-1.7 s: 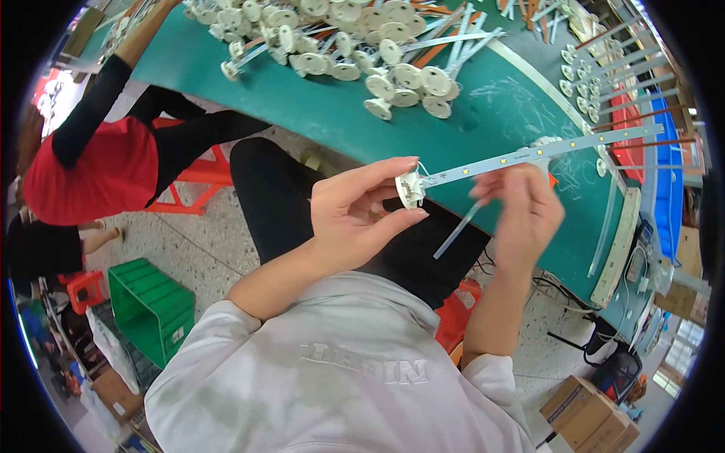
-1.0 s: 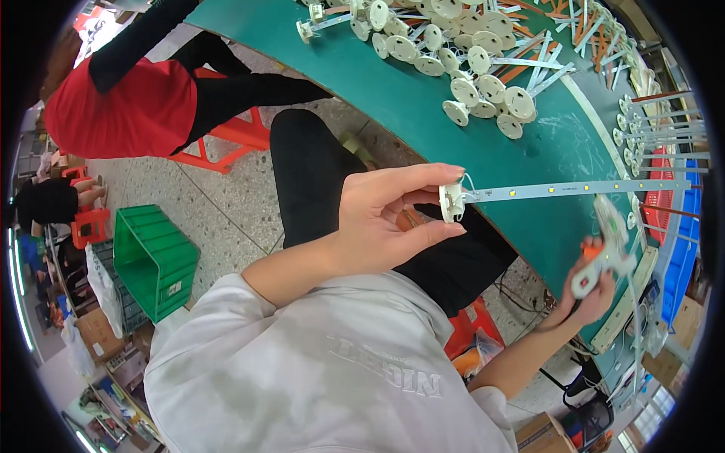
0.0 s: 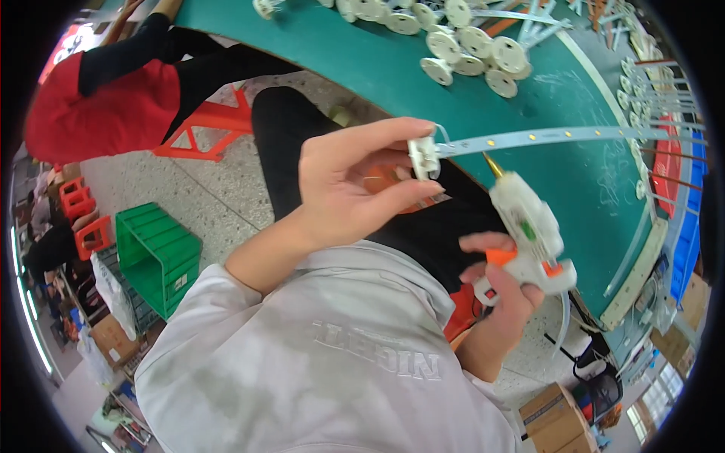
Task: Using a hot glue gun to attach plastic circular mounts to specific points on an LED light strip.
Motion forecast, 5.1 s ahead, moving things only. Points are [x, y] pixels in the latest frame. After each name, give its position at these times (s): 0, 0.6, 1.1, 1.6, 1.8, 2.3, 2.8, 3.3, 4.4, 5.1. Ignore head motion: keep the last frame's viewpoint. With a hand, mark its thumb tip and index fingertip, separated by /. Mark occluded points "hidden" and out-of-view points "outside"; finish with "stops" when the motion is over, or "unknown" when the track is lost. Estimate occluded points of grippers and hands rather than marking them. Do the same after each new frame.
white hot glue gun: [528, 232] [503, 249] [504, 244] [504, 246] [503, 246] [500, 247] [499, 249] [499, 253] stops
LED strip with round mount: [544, 136] [529, 147] [530, 152] [530, 148] [530, 150] [532, 157] [537, 157] [541, 154] [535, 171] [538, 168]
left hand: [431, 188]/[431, 125] [420, 193]/[422, 133] [423, 195]/[431, 149] [422, 196]/[426, 143] [422, 194]/[427, 142] [422, 192]/[429, 145] [425, 193]/[427, 130] [419, 176]/[435, 135] [399, 157]/[438, 149] [391, 152]/[443, 155]
right hand: [498, 265]/[504, 229] [479, 277]/[473, 266] [473, 272]/[497, 240] [470, 273]/[496, 247] [470, 274]/[493, 248] [469, 274]/[484, 250] [481, 270]/[476, 273] [468, 282]/[479, 259] [479, 285]/[486, 269] [489, 277]/[482, 273]

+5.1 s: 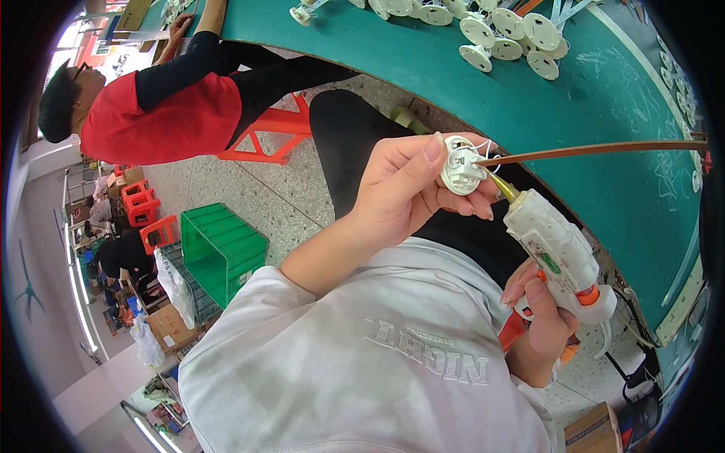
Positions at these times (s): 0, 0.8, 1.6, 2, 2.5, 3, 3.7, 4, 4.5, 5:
white hot glue gun: [554, 249] [549, 252] [551, 249] [549, 248] [631, 176] [627, 139] stops
LED strip with round mount: [583, 149] [597, 140] [605, 136] [597, 128] [543, 64] hidden hidden hidden hidden hidden
LED strip with round mount: [568, 13] [568, 13] [568, 13] [568, 13] [568, 13] [568, 13] [568, 13] [568, 13] [568, 13] [617, 76]
left hand: [429, 139]/[486, 141] [445, 148]/[483, 127] [444, 149]/[488, 133] [446, 147]/[480, 124] [439, 131]/[459, 96] [513, 168]/[524, 100] [455, 147]/[463, 131] [441, 147]/[447, 136] [445, 153]/[451, 144] [495, 184]/[500, 149]
right hand: [540, 275]/[533, 271] [522, 290]/[531, 262] [525, 282]/[532, 260] [518, 282]/[522, 266] [619, 189]/[629, 181] [584, 170]/[596, 130] unknown

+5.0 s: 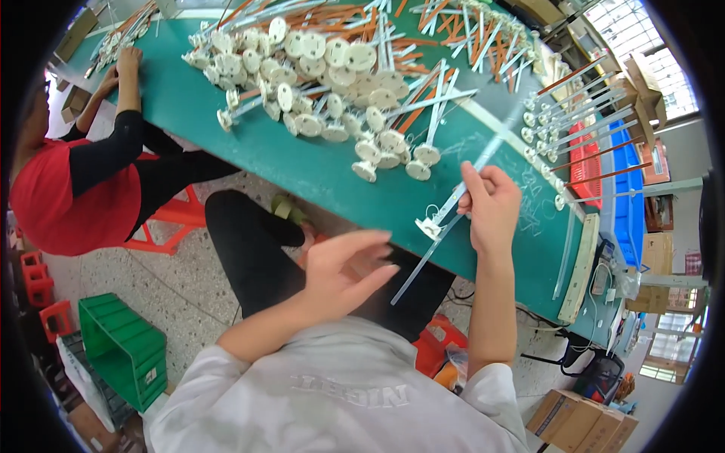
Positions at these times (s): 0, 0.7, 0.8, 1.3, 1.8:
white hot glue gun: [487, 203] [487, 203] [487, 203] [496, 216] [464, 316]
LED strip with round mount: [476, 170] [491, 227] [485, 226] [477, 213] [457, 222]
left hand: [387, 265]/[388, 240] [403, 274]/[399, 237] [400, 274]/[395, 237] [387, 271]/[379, 229] [386, 277]/[376, 233]
right hand: [465, 165]/[466, 180] [428, 265]/[433, 249] [457, 249]/[465, 235] [500, 235]/[511, 214] [441, 343]/[437, 314]

